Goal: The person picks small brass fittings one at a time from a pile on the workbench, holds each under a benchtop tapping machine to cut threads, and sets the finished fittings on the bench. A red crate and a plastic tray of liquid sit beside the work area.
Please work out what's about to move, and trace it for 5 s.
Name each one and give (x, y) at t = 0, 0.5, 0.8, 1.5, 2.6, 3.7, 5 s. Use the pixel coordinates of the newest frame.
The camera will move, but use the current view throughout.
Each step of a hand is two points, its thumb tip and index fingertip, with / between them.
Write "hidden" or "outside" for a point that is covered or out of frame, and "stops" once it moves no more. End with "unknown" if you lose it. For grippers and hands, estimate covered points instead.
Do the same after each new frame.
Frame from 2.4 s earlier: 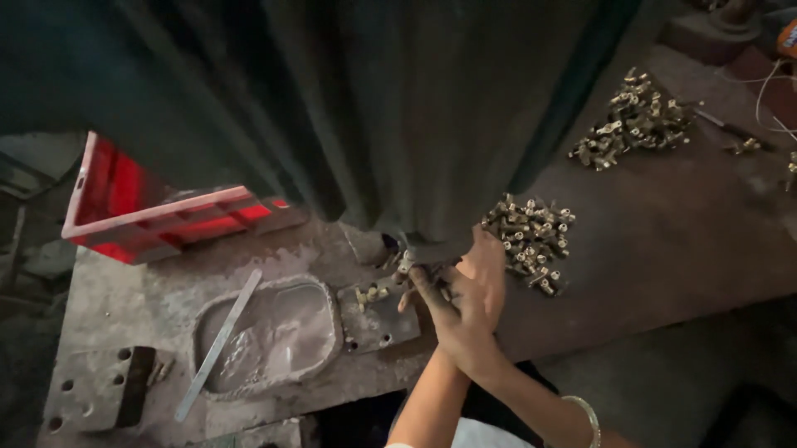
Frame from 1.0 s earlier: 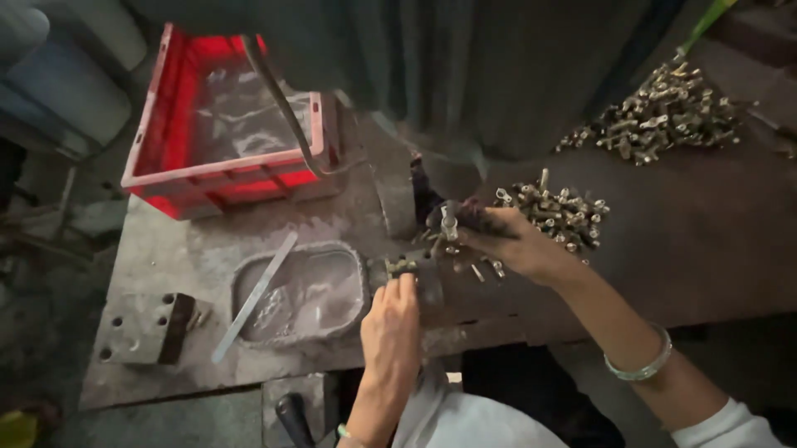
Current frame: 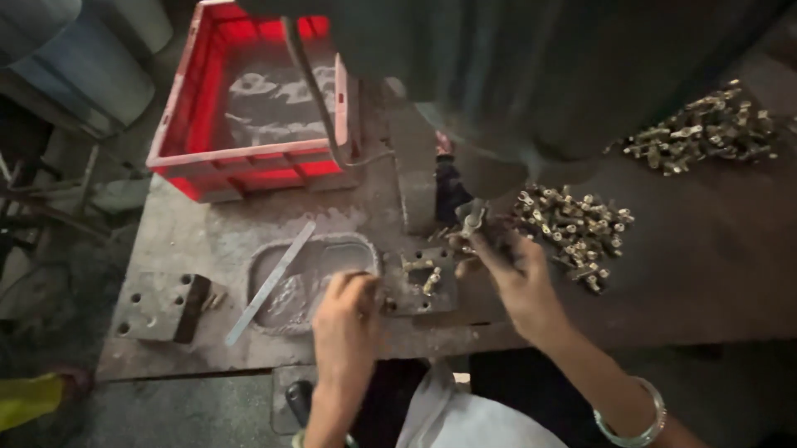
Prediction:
small brass fitting: (472, 221) (473, 227) (474, 232) (473, 229) (476, 234) (252, 120) hidden
small brass fitting: (417, 264) (417, 264) (417, 264) (417, 264) (429, 284) hidden (469, 236)
small brass valve plug: hidden hidden (395, 292) (416, 299) hidden hidden hidden
left hand: (375, 301)/(376, 281) (356, 271)/(355, 258) (386, 309)/(385, 297) (417, 307)/(404, 293) (425, 300)/(407, 272) (379, 284)/(376, 261) (489, 309)/(499, 299)
right hand: (478, 241)/(466, 233) (477, 245)/(465, 240) (475, 248)/(463, 242) (474, 246)/(463, 240) (475, 251)/(467, 244) (468, 312)/(451, 293) (480, 244)/(469, 235)

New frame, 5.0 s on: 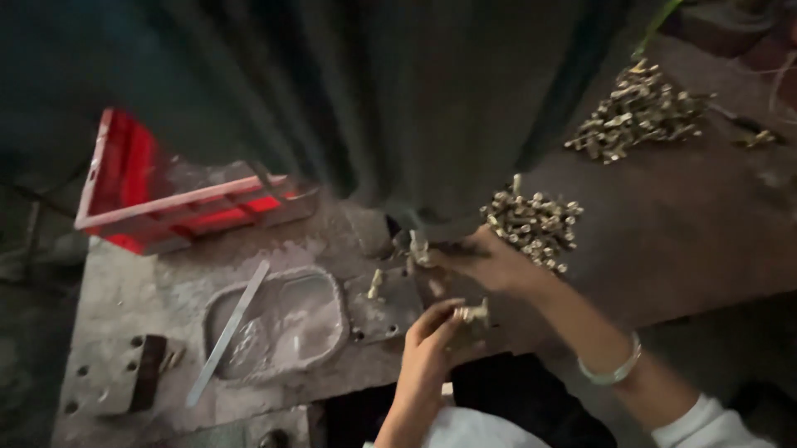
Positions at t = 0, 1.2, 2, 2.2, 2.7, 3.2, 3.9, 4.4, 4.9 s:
small brass fitting: (375, 284) (375, 284) (375, 284) (375, 284) (375, 284) (365, 287) (390, 323) (389, 307) (388, 293)
small brass fitting: (472, 312) (367, 308) stops
small brass valve plug: hidden hidden (336, 305) (381, 328) hidden hidden hidden hidden hidden
left hand: (453, 317)/(462, 305) (439, 340)/(446, 315) (330, 323)/(328, 311) (377, 347)/(369, 336) (376, 329)/(363, 317) (371, 297)/(360, 280) (387, 331)/(373, 307) (390, 288)/(380, 257) (406, 353)/(411, 328)
right hand: (430, 257)/(419, 249) (428, 264)/(420, 257) (424, 261)/(413, 257) (427, 262)/(416, 258) (423, 262)/(412, 256) (425, 261)/(415, 260) (424, 258)/(415, 257) (436, 262)/(428, 255) (440, 362)/(431, 344)

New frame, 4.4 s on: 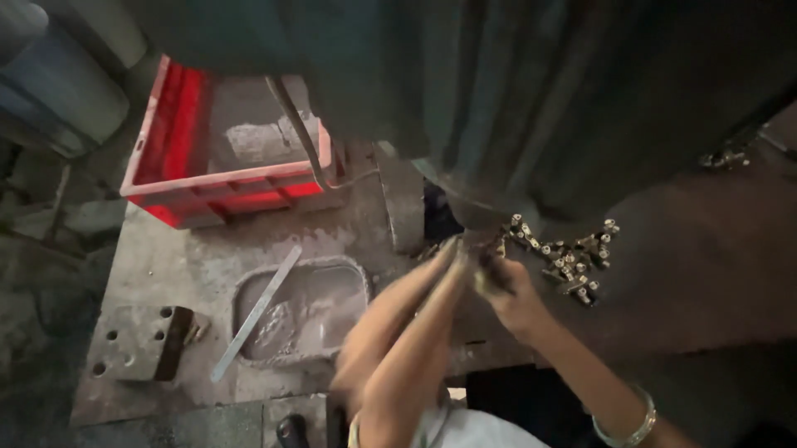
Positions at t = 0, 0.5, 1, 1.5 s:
small brass fitting: (423, 314) (424, 298) (429, 313) (463, 258)
left hand: (445, 296)/(446, 263) (436, 362)/(443, 337) (432, 327)/(421, 298) (430, 291)/(416, 266)
right hand: (472, 274)/(465, 266) (466, 375)/(458, 355) (466, 324)/(454, 308) (474, 280)/(466, 278)

